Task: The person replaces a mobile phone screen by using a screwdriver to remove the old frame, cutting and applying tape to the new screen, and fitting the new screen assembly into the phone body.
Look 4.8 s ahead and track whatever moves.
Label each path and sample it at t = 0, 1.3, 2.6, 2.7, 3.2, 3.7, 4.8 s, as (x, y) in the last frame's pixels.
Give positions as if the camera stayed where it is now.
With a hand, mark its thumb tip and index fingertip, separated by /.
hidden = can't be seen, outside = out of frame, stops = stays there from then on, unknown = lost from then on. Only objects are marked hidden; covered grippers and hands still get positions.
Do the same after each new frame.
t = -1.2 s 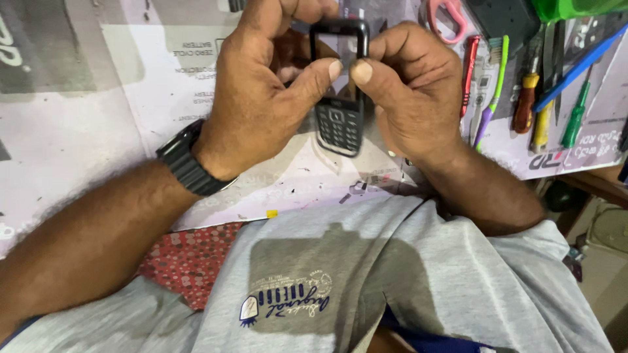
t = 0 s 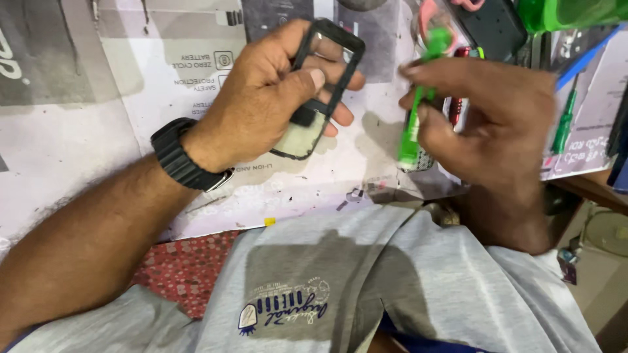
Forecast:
green utility knife: (420, 103) (396, 113) (388, 106) (388, 105) (391, 106) (389, 107) (415, 97)
left hand: (318, 70)/(339, 56) (318, 121)/(308, 59) (320, 126)/(309, 74) (320, 126)/(308, 74) (320, 125)/(308, 75) stops
right hand: (427, 98)/(412, 70) (367, 99)/(379, 81) (356, 94)/(368, 82) (356, 95)/(367, 82) (358, 96)/(370, 82) (356, 94)/(368, 81) (380, 83)/(393, 66)

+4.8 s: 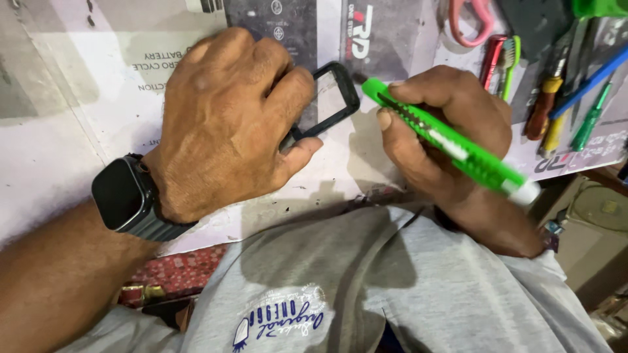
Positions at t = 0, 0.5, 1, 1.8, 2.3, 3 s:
green utility knife: (444, 137) (395, 57) stops
pink-handled scissors: (469, 18) (469, 18) (491, 62) (526, 135) (489, 120) (462, 129)
left hand: (313, 143)/(300, 90) (309, 137)/(312, 70) (310, 139)/(319, 72) (311, 141)/(306, 81) (308, 145)/(300, 82) (308, 145)/(304, 89)
right hand: (395, 103)/(414, 84) (456, 29)/(487, 15) unknown

